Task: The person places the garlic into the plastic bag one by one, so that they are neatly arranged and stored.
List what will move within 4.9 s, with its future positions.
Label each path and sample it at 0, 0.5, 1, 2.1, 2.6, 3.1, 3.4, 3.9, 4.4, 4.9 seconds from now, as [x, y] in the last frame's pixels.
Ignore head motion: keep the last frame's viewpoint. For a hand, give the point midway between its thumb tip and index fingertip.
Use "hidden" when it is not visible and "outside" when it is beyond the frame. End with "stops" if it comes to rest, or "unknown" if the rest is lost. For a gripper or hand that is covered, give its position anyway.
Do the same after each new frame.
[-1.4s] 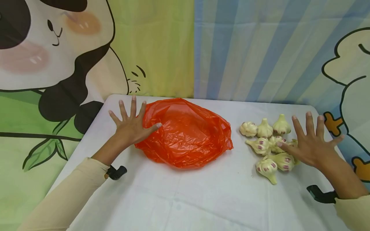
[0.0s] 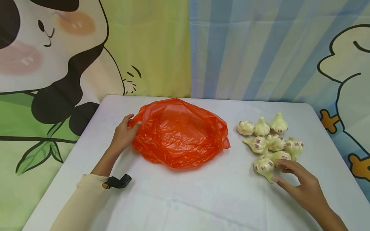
white garlic bulb: [264, 167] [264, 167] [262, 166] [263, 168] [261, 164] [253, 155] [248, 151] [234, 141] [211, 132] [191, 122]
right hand: [275, 173] [267, 173] [268, 168] [273, 166] [274, 159] [264, 149] [260, 143] [244, 132] [219, 122] [196, 112]

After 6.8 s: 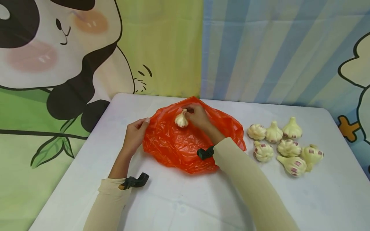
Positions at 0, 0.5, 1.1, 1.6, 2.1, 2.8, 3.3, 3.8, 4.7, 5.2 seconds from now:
right hand: [182, 110] [181, 109] [179, 115] [180, 113] [192, 114] [218, 124] [250, 126] [262, 137] [259, 145] [258, 149]

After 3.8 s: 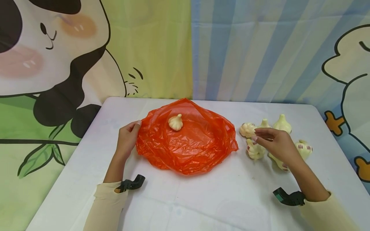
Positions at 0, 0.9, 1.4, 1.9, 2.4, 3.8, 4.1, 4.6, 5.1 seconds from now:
white garlic bulb: [255, 150] [253, 150] [254, 152] [254, 155] [252, 143] [225, 211] [226, 211] [230, 196] [230, 171]
right hand: [253, 135] [251, 143] [250, 147] [250, 151] [252, 142] [221, 212] [221, 217] [225, 199] [226, 171]

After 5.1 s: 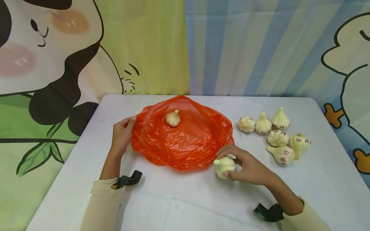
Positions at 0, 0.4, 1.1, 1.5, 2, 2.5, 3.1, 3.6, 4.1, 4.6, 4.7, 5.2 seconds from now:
white garlic bulb: [224, 167] [221, 145] [201, 131] [195, 126] [186, 122] [184, 121] [187, 118] [187, 119] [188, 123] stops
right hand: [221, 167] [220, 144] [201, 128] [195, 120] [185, 117] [182, 116] [186, 112] [185, 112] [183, 115] [186, 113] [188, 113] [201, 120]

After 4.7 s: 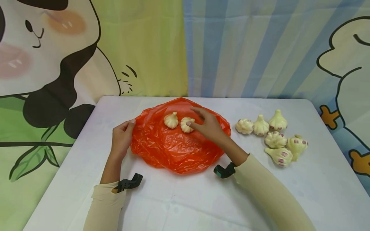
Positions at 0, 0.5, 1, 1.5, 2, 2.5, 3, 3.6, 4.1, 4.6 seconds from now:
white garlic bulb: [280, 157] [280, 157] [280, 157] [280, 157] [280, 157] [280, 157] [281, 158] [283, 161] [285, 166] [288, 166]
right hand: [187, 115] [200, 122] [222, 133] [247, 149] [276, 150] [284, 153] [281, 161] [283, 160] [279, 166] [281, 166]

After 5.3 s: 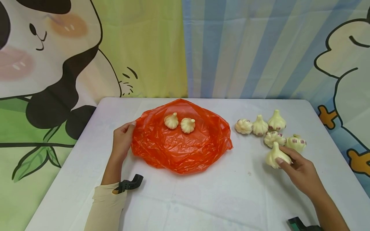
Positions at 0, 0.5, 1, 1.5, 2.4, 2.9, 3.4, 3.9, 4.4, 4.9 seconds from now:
white garlic bulb: [277, 157] [267, 151] [256, 147] [241, 139] [219, 129] [209, 126] [201, 121] [198, 121] [199, 124] [200, 126]
right hand: [277, 153] [269, 146] [258, 142] [242, 135] [220, 125] [208, 122] [199, 118] [196, 118] [198, 120] [199, 121]

